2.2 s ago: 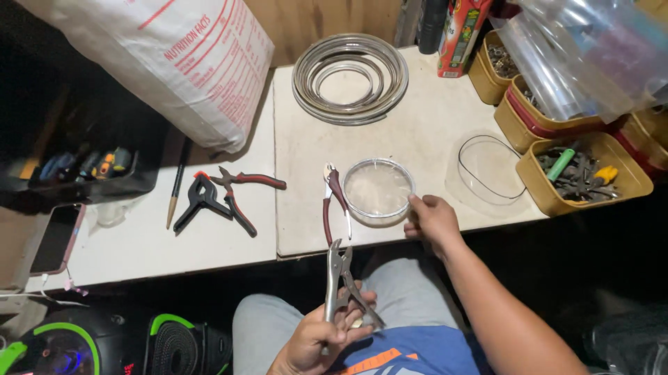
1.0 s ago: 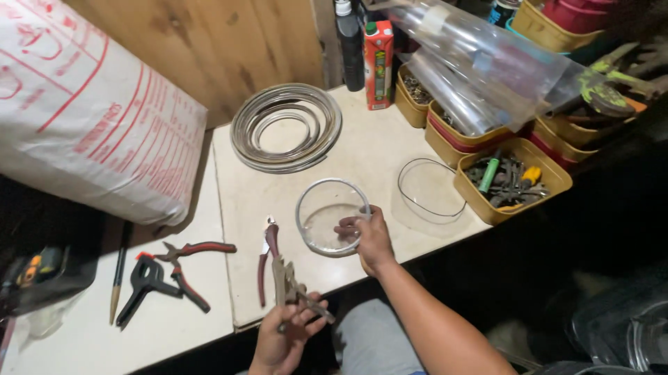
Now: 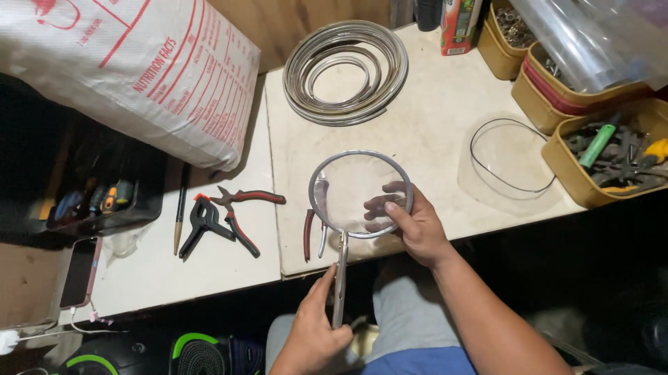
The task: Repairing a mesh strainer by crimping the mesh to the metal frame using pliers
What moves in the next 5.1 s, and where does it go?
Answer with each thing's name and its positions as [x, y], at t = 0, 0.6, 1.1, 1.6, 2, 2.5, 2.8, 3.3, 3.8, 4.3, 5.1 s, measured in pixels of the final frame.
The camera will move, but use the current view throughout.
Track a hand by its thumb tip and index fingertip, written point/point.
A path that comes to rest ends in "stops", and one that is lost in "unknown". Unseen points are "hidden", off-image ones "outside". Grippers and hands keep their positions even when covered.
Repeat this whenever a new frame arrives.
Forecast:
round metal-rimmed mesh strainer: [360, 194] [359, 204] [354, 209] [359, 208] [358, 212] [356, 217] stops
left hand: [342, 327]/[334, 265] [339, 328]/[347, 268] [337, 325]/[350, 291] [338, 319]/[350, 302] [334, 322]/[348, 300] [340, 320]/[348, 298] [339, 322]/[354, 294] [342, 319]/[352, 293] [342, 320]/[354, 303] stops
right hand: [387, 205]/[384, 190] [386, 218]/[380, 203] [380, 223]/[373, 207] [385, 219]/[379, 206] [383, 226]/[377, 211] [380, 230]/[373, 214] [382, 227]/[375, 215] [379, 229]/[372, 216] [381, 228]/[375, 214] [380, 230]/[374, 216] [376, 225]/[372, 212]

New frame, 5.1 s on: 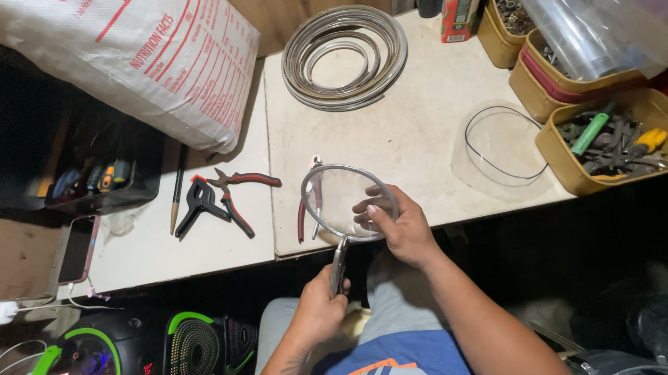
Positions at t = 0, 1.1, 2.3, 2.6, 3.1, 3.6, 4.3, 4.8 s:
round metal-rimmed mesh strainer: [350, 202] [381, 168] [381, 168] [384, 166] [359, 170] [342, 179] [350, 183] [361, 188]
silver locking pliers: [338, 269] [336, 261] [454, 274] [449, 282] [435, 257] [400, 230] [408, 231] [420, 220]
left hand: [337, 299]/[348, 283] [342, 256]/[347, 252] [359, 195]/[350, 188] [361, 179]/[358, 184] [354, 206]/[352, 198] [334, 213]/[338, 207] [349, 219]/[353, 216] [362, 223]/[366, 212]
right hand: [370, 208]/[366, 196] [390, 238]/[395, 206] [452, 298]/[439, 271] [455, 306]/[433, 267] [430, 301]/[419, 253] [418, 269]/[395, 223] [431, 265]/[416, 251] [431, 247]/[417, 219]

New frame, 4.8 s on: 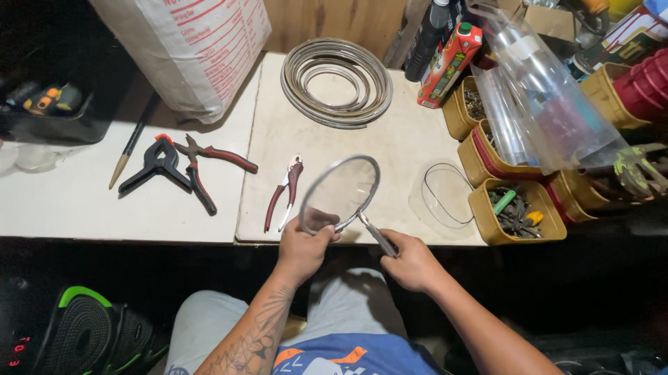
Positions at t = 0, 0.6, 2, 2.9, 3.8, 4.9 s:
round metal-rimmed mesh strainer: [340, 195] [334, 192] [321, 185] [325, 188] stops
silver locking pliers: [379, 236] [369, 216] [364, 208] stops
left hand: [333, 226]/[337, 217] [329, 222]/[330, 210] [320, 218]/[325, 214] [322, 220]/[327, 215] [317, 222]/[321, 228] [313, 220]/[317, 229]
right hand: [385, 260]/[375, 236] [371, 234]/[369, 221] [372, 222]/[376, 220] [374, 218]/[375, 218] [369, 218]/[368, 214] [369, 214]/[371, 210]

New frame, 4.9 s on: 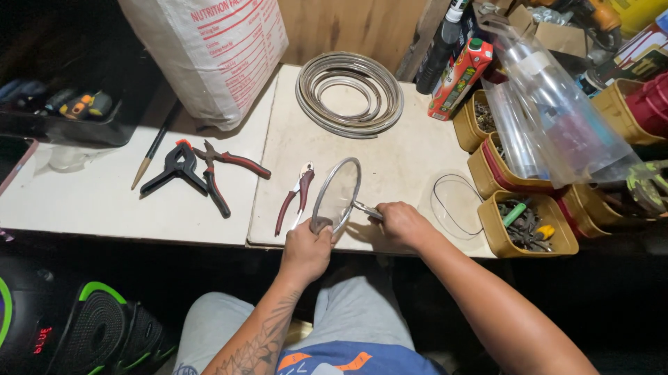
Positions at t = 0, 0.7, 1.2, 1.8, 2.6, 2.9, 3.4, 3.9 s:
round metal-rimmed mesh strainer: [337, 197] [339, 200] [337, 212] [336, 212] [339, 206] [338, 205] [342, 206] [345, 207]
left hand: [324, 227]/[327, 236] [328, 230]/[331, 234] [330, 219]/[315, 202] [328, 214]/[324, 226] [334, 216]/[327, 226] [333, 212]/[325, 222] [336, 213]/[328, 221] [342, 218]/[333, 226]

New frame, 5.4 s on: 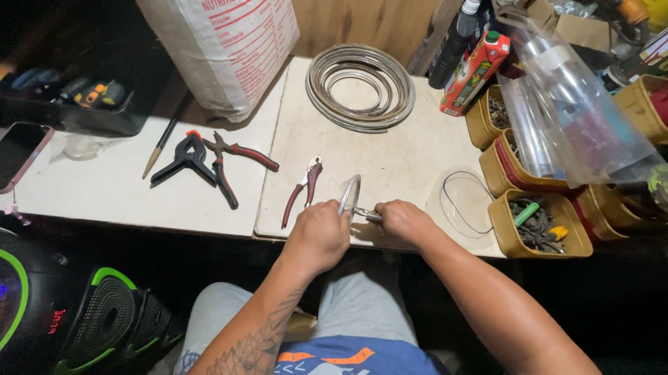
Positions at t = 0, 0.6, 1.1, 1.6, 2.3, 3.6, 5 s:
round metal-rimmed mesh strainer: [350, 201] [353, 190] [337, 185] [347, 188] [363, 182] [362, 202] [375, 165]
silver locking pliers: [372, 216] [372, 207] [366, 208] [380, 216] [382, 236] [384, 263] [388, 215]
left hand: [347, 213]/[338, 222] [359, 223]/[339, 199] [333, 206]/[326, 212] [344, 212]/[336, 216] [349, 213]/[346, 197] [336, 222]/[345, 199] [349, 186]/[353, 171]
right hand: [379, 226]/[383, 221] [373, 217]/[376, 218] [369, 216]/[375, 216] [389, 241]/[393, 240] [384, 270]/[377, 257] [379, 301]/[377, 286] [392, 242]/[389, 220]

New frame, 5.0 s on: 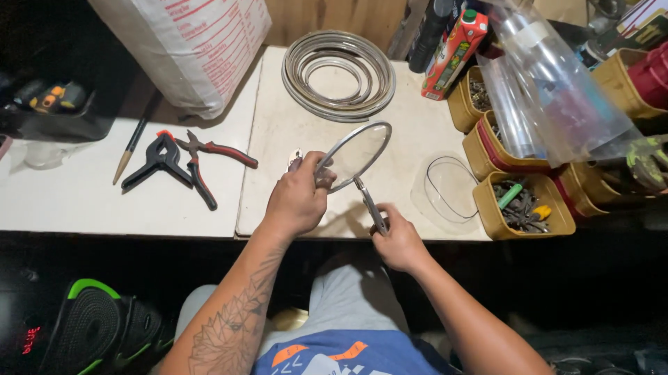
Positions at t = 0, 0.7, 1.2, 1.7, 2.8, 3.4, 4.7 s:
round metal-rimmed mesh strainer: [353, 157] [360, 168] [358, 171] [358, 168] [353, 178] [348, 185] [365, 142]
silver locking pliers: [372, 206] [369, 218] [373, 222] [375, 218] [375, 225] [368, 234] [352, 215]
left hand: [327, 181]/[331, 165] [327, 189]/[337, 169] [325, 191]/[333, 174] [326, 190]/[333, 172] [327, 195]/[332, 173] [332, 207]/[326, 199] [369, 270]/[359, 268]
right hand: [376, 233]/[373, 211] [370, 247]/[364, 237] [376, 252]/[371, 245] [381, 245]/[372, 236] [385, 252]/[380, 249] [375, 261]/[373, 260] [346, 216]/[348, 233]

